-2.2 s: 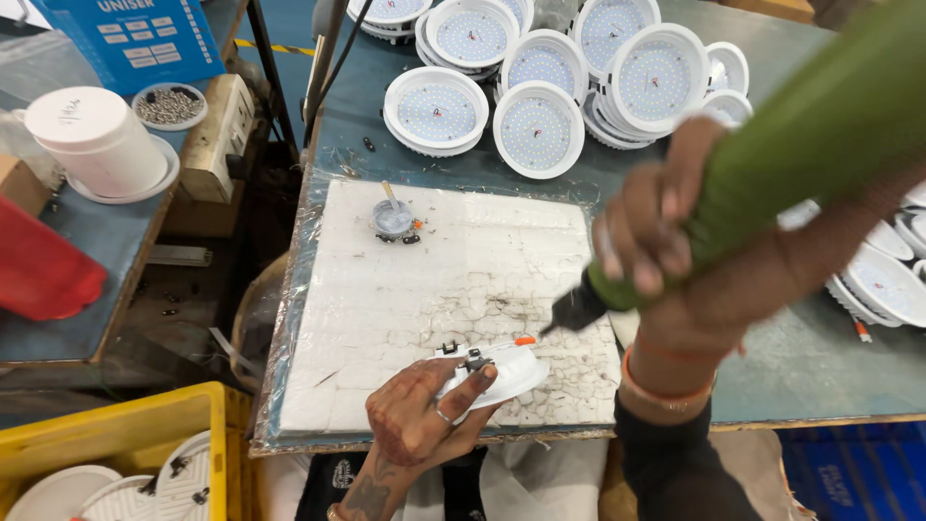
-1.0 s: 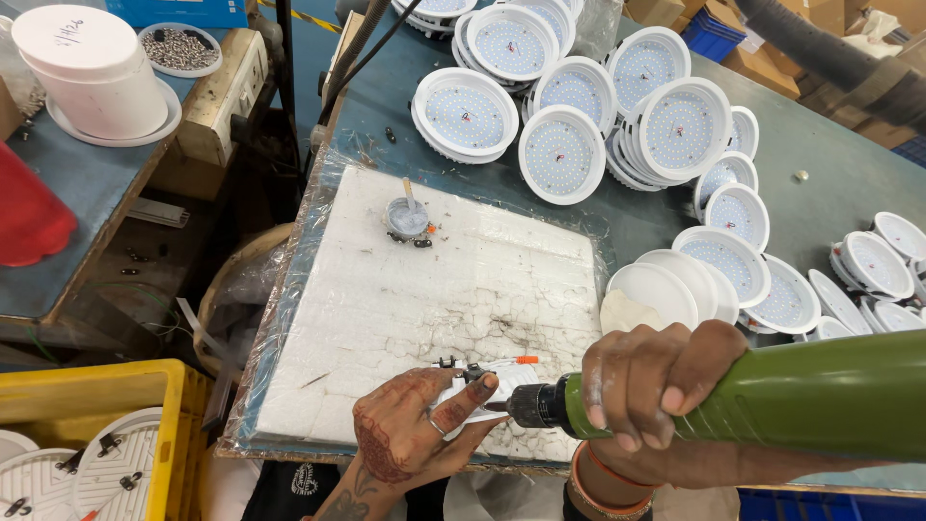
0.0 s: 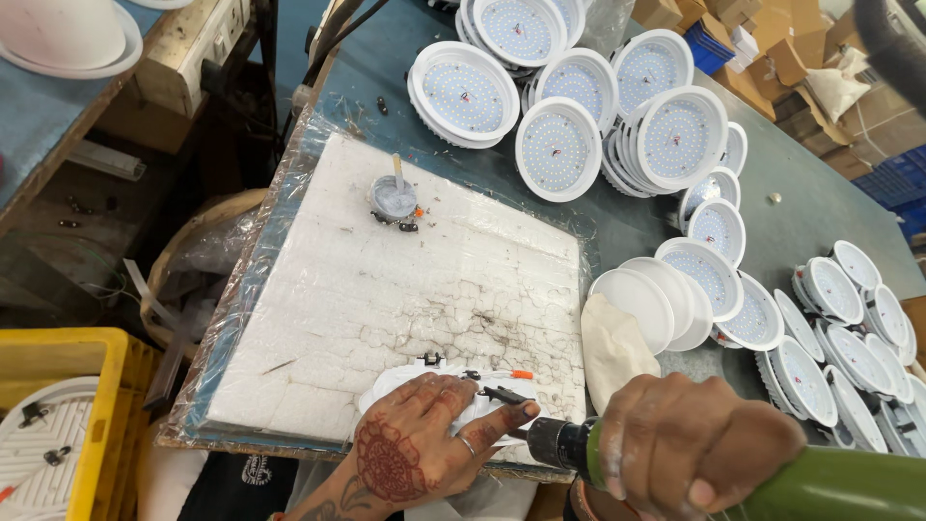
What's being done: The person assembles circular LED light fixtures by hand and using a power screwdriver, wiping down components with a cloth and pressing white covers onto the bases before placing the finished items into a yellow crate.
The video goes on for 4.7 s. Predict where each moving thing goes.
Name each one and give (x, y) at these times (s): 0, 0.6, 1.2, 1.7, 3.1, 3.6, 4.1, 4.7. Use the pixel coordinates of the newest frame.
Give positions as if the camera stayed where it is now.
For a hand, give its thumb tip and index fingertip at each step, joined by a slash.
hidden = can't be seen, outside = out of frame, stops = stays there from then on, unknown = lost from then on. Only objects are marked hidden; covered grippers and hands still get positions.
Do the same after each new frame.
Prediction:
green power screwdriver: (745, 475) (745, 459) outside (850, 456) (845, 429) (852, 467) (925, 410) (862, 257)
white round LED fixture with black clips: (446, 398) (448, 400) (455, 399) (458, 394) (457, 388) (455, 386) (466, 383) (448, 420)
left hand: (500, 433)/(530, 396) (511, 435)/(531, 382) (507, 437)/(534, 386) (505, 428)/(526, 382) (496, 417)/(501, 374) (494, 414)/(502, 372) (494, 408)/(509, 363) (462, 450)/(479, 436)
right hand: (743, 483)/(713, 486) (843, 500)/(722, 463) outside/(681, 480) (877, 487)/(685, 431) (894, 475)/(674, 408) (886, 505)/(665, 421) outside/(725, 391) (801, 319)/(771, 245)

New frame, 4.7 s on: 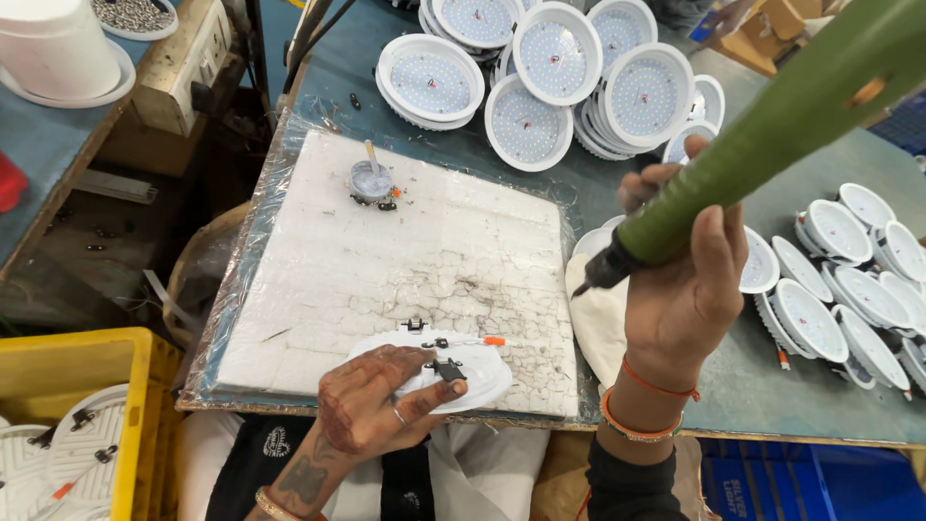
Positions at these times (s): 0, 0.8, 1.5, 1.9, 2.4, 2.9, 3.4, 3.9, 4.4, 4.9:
green power screwdriver: (752, 148) (639, 100) (547, 61) stops
white round LED fixture with black clips: (434, 370) (430, 373) (426, 326) (432, 331) (435, 337) (443, 362) (440, 373) (436, 374) (426, 375) (431, 369)
left hand: (453, 399)/(460, 378) (448, 405)/(441, 359) (446, 357)/(436, 294) (440, 364)/(442, 302) (427, 346)/(450, 306) (418, 390)/(461, 339) (441, 417)/(476, 377) (454, 396)/(470, 374) (440, 398)/(454, 384) (442, 395)/(458, 372)
right hand: (717, 218)/(695, 161) (448, 402)/(435, 340) (450, 343)/(437, 293) (459, 349)/(444, 298) (462, 363)/(446, 307) (474, 391)/(456, 326) (483, 412)/(466, 349) (451, 398)/(461, 343) (482, 390)/(455, 352) (482, 386)/(462, 340)

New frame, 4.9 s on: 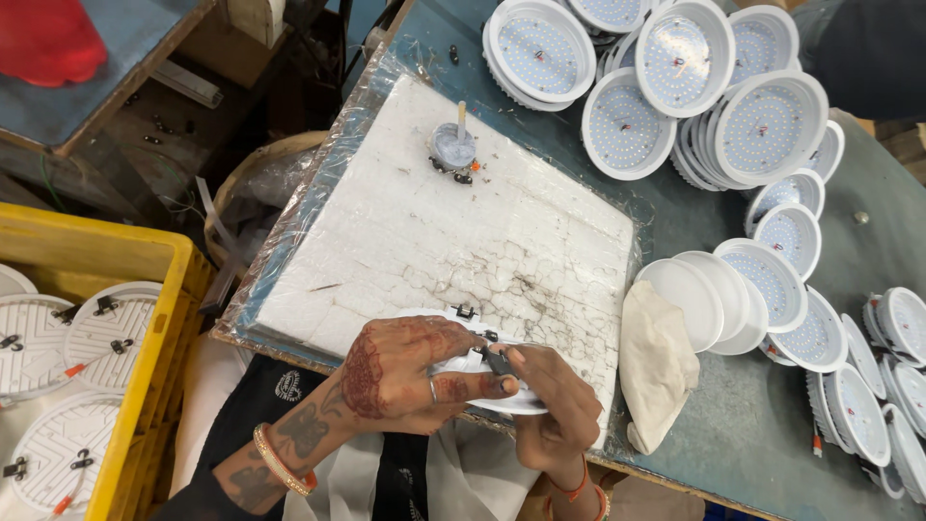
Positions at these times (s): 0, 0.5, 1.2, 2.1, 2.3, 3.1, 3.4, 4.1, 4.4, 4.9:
green power screwdriver: (754, 68) (754, 68) outside outside (897, 119) outside stops
white round LED fixture with black clips: (475, 368) (495, 349) (497, 350) (501, 339) (500, 337) (494, 347) (492, 345) (494, 353) (493, 350) (496, 341)
left hand: (478, 397)/(511, 385) (483, 371)/(510, 339) (483, 368)/(519, 343) (481, 360)/(515, 327) (483, 359)/(512, 325) (471, 362)/(497, 335) (472, 363)/(498, 335) (478, 373)/(507, 343) (491, 373)/(517, 340) (502, 375)/(527, 336)
right hand: (519, 397)/(514, 347) outside outside (792, 342)/(742, 251) (657, 262)/(648, 221) (562, 268)/(558, 257) (524, 265)/(528, 261) (554, 281)/(554, 275) (532, 369)/(534, 360) (517, 359)/(520, 352)

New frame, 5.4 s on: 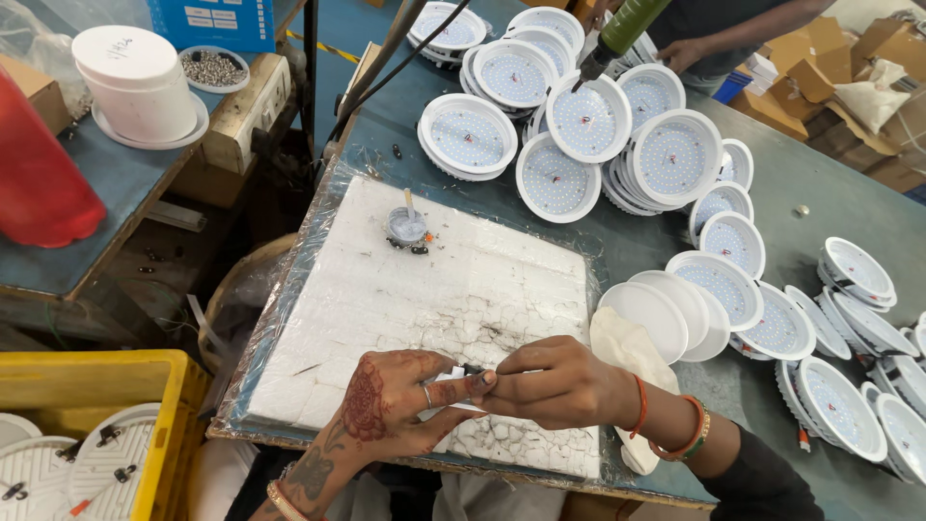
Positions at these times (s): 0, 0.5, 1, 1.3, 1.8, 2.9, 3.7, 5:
green power screwdriver: (625, 29) (625, 29) (712, 43) (706, 65) (741, 266) (777, 325) (749, 411) (709, 317)
white round LED fixture with black clips: (466, 388) (480, 384) (478, 376) (481, 366) (476, 364) (464, 381) (473, 370) (464, 388)
left hand: (479, 422)/(494, 376) (481, 414)/(501, 368) (489, 400)/(497, 353) (494, 382)/(497, 334) (486, 386)/(491, 345) (475, 402)/(484, 365) (479, 397)/(487, 358) (464, 415)/(474, 373)
right hand: (487, 404)/(486, 394) (523, 384)/(505, 389) (783, 3)/outside (709, 74)/(680, 61) (855, 294)/(678, 279) (842, 399)/(624, 329) (795, 499)/(582, 375) (879, 392)/(646, 339)

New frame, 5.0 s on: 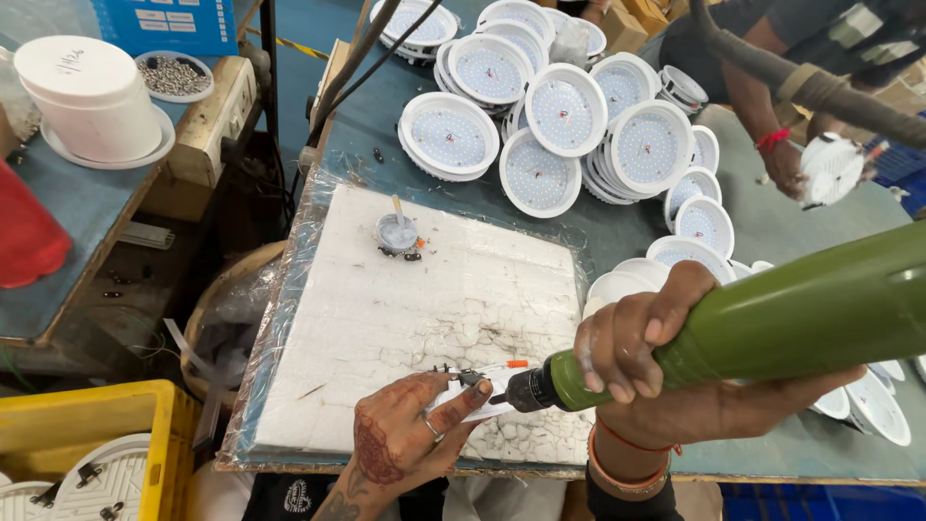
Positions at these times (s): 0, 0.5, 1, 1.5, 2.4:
green power screwdriver: (745, 330) (743, 335) (757, 358) (761, 411) (736, 232)
left hand: (472, 419)/(482, 379) (477, 420)/(489, 382) (483, 417)/(496, 381) (498, 408)/(511, 366) (474, 405)/(473, 371)
right hand: (875, 375)/(661, 340) (872, 380)/(656, 348) (874, 411)/(647, 369) (864, 500)/(623, 398) (805, 269)/(659, 269)

